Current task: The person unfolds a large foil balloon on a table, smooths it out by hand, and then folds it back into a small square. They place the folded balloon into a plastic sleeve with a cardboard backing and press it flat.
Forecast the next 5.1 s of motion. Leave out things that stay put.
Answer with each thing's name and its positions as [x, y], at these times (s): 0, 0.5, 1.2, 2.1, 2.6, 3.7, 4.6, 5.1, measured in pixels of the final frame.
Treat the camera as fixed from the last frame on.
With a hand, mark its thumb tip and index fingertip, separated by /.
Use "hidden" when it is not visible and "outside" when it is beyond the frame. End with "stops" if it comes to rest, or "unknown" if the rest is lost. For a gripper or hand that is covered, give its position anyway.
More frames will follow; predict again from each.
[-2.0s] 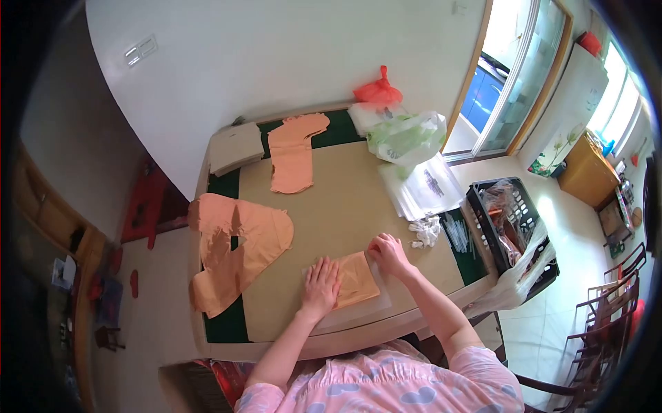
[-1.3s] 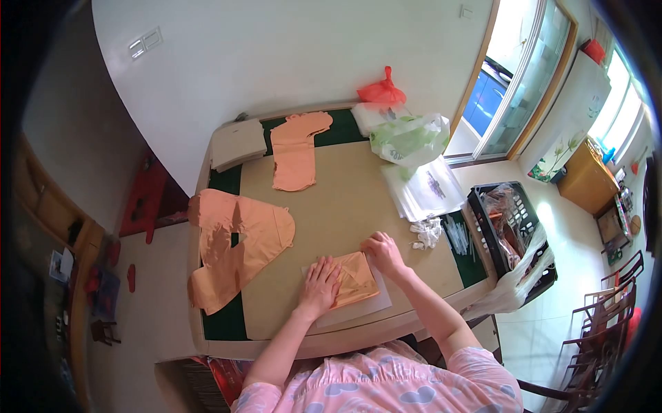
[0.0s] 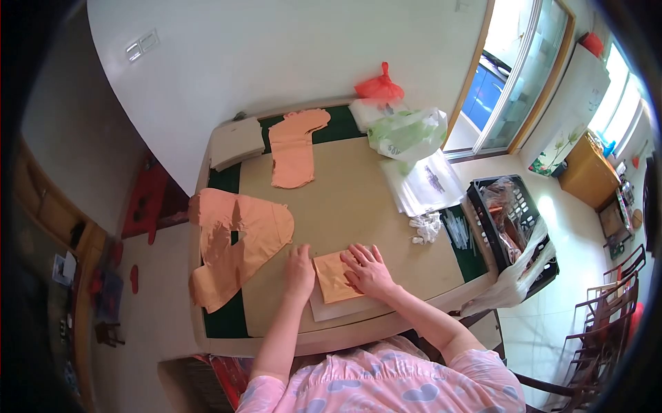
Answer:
white cardboard backing: [339, 307] [353, 302] [347, 304] [347, 304] [347, 301] [337, 246] [328, 249] [327, 249]
left hand: [307, 256]/[306, 248] [348, 274]/[342, 253] [346, 274]/[337, 253] [329, 279]/[314, 257] [329, 280]/[314, 258] unknown
right hand: [348, 273]/[344, 255] [376, 250]/[377, 245] [349, 269]/[344, 253] [362, 268]/[361, 249] [386, 274]/[386, 269] [376, 251]/[377, 242] [347, 263]/[344, 246] [347, 257]/[343, 241]

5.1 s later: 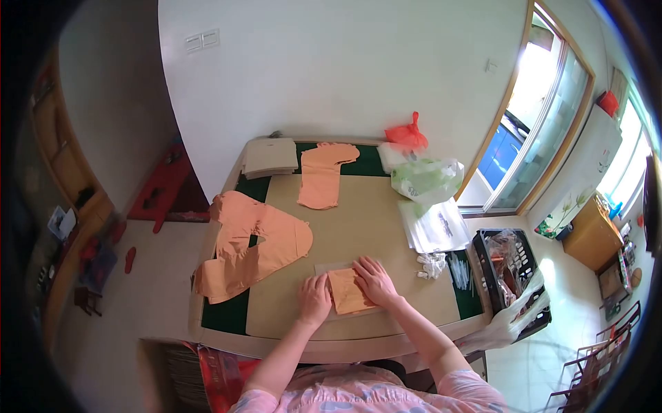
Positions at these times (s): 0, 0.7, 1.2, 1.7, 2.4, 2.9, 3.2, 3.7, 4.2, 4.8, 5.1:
white cardboard backing: [340, 266] [332, 294] [331, 300] [329, 301] [359, 286] stops
left hand: [326, 289]/[323, 272] [327, 281]/[322, 267] [327, 275]/[323, 273] [334, 274]/[329, 265] [351, 284]/[347, 268] [354, 291]/[339, 268] [351, 293]/[335, 268] [352, 293]/[335, 268] [354, 295]/[353, 274] [364, 305]/[359, 277] [356, 288]/[351, 271]
right hand: [357, 277]/[357, 262] [356, 282]/[355, 267] [356, 281]/[354, 266] [356, 280]/[355, 264] [355, 284]/[352, 269] [363, 280]/[365, 261] [369, 278]/[372, 260] [364, 284]/[367, 265] [364, 284]/[368, 265] [397, 318]/[389, 305] [391, 309]/[375, 299]

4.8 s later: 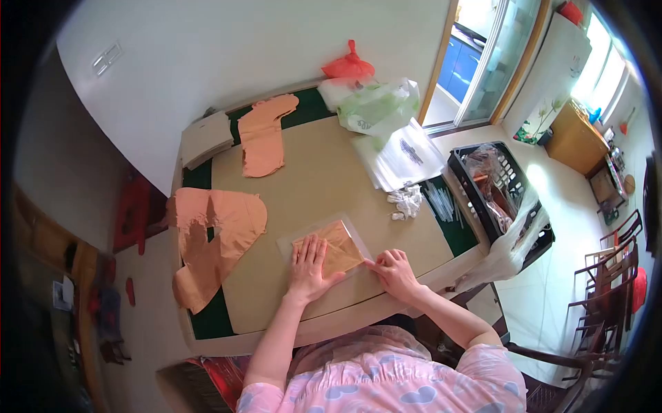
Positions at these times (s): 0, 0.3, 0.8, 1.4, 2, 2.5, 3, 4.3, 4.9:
folded rose-gold foil balloon: [333, 250] [328, 250] [322, 242] [321, 240] [322, 242] [325, 244] [325, 245] [333, 249] [330, 249]
left hand: [338, 269]/[324, 240] [323, 254]/[315, 235] [313, 248]/[312, 240] [306, 244]/[304, 241] [317, 252]/[315, 236] [318, 251]/[316, 234] [338, 272]/[327, 243] stops
right hand: [380, 275]/[366, 263] [370, 267]/[348, 261] [344, 262]/[328, 249] [335, 268]/[322, 256] [334, 264]/[327, 251] [363, 236]/[364, 234] [345, 271]/[340, 265] [398, 164]/[397, 164] [343, 193]/[342, 188]

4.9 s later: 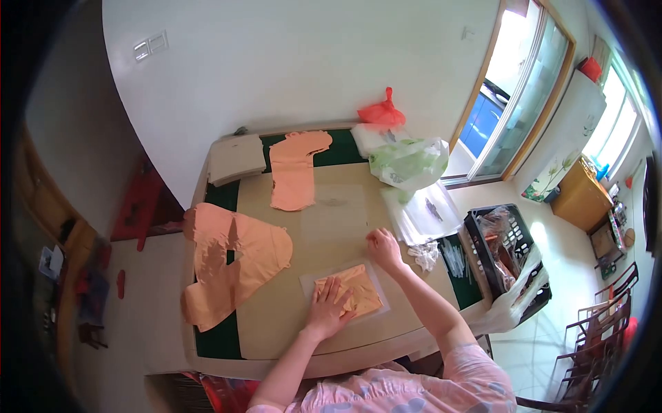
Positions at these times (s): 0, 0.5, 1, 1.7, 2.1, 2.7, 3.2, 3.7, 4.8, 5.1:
folded rose-gold foil balloon: [351, 292] [352, 292] [372, 292] [400, 307] [382, 304] [389, 299] [362, 311] [364, 311] [360, 312] [356, 294]
white cardboard backing: [344, 294] [345, 292] [370, 293] [398, 309] [379, 308] [387, 303] [360, 318] [362, 318] [359, 318] [354, 299]
clear plastic sleeve with printed text: [334, 212] [335, 203] [335, 203] [333, 257] [332, 258] [329, 257] [336, 265] [336, 266] [340, 265] [348, 263]
left hand: [354, 313]/[350, 289] [354, 314]/[351, 289] [347, 254]/[342, 237] [337, 288]/[337, 278] [338, 280]/[336, 274] [334, 278]/[334, 272] [345, 284]/[344, 280] [349, 286]/[347, 285] [349, 295]/[350, 290] [295, 268]/[295, 262]
right hand: [369, 241]/[369, 237] [362, 269]/[370, 269] [392, 275]/[391, 272] [420, 289]/[419, 286] [402, 288]/[403, 285] [409, 284]/[412, 277] [374, 295]/[390, 268] [375, 295]/[390, 269] [393, 329]/[378, 312] [385, 314]/[374, 300]

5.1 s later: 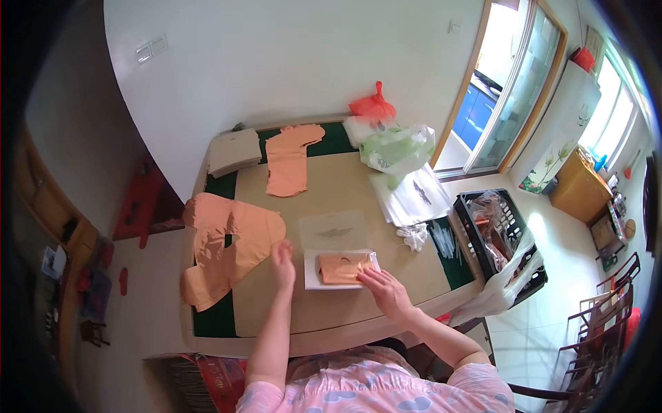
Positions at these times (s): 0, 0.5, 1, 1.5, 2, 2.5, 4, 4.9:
folded rose-gold foil balloon: [343, 268] [336, 254] [339, 253] [337, 256] [334, 262] [343, 261] stops
white cardboard backing: [339, 269] [328, 253] [332, 253] [329, 256] [329, 264] [339, 260] stops
clear plastic sleeve with printed text: [334, 237] [331, 232] [330, 231] [327, 233] [328, 242] [340, 245] [336, 259] [336, 259]
left hand: [287, 248]/[287, 243] [317, 256]/[325, 245] [315, 247]/[299, 237] [326, 251]/[328, 244] [329, 256]/[337, 250] [333, 267]/[337, 260] [337, 314]/[339, 302] [345, 271]/[347, 257]
right hand: [373, 288]/[361, 274] [359, 279]/[349, 269] [362, 275]/[353, 265] [362, 279]/[350, 267] [362, 282]/[350, 271] [347, 289]/[345, 282] [376, 285]/[374, 281] [454, 256]/[456, 259]

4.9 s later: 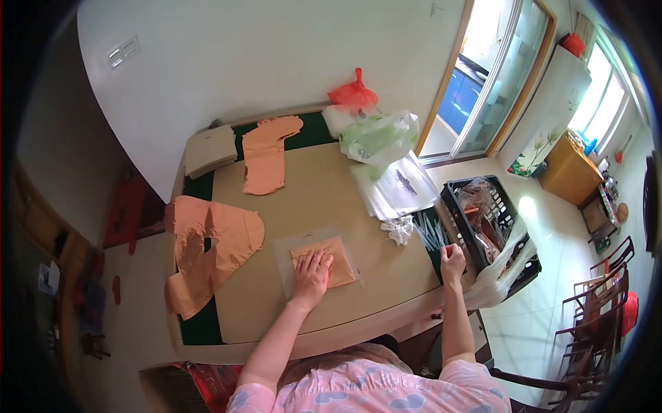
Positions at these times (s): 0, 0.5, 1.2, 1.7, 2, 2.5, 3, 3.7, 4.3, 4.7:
folded rose-gold foil balloon: [327, 263] [327, 263] [327, 263] [324, 266] [326, 266] [326, 264] [318, 268] [316, 275] [319, 272] [327, 269]
thin plastic straw: [442, 240] [320, 308] hidden hidden hidden hidden hidden hidden hidden hidden
left hand: [327, 271]/[329, 256] [289, 293]/[290, 281] [306, 304]/[292, 283] [307, 298]/[297, 277] [308, 298]/[297, 276] [357, 290]/[355, 284] [361, 291]/[357, 289] [360, 292]/[358, 289] [366, 293]/[363, 293] [234, 278]/[239, 279]
right hand: [442, 249]/[445, 252] [333, 316]/[337, 314] [325, 280]/[329, 280] [348, 264]/[350, 256] [362, 263]/[366, 255] [363, 270]/[366, 272] [362, 276]/[364, 276] [365, 279]/[367, 279] [365, 279]/[367, 281] [372, 277]/[374, 279]

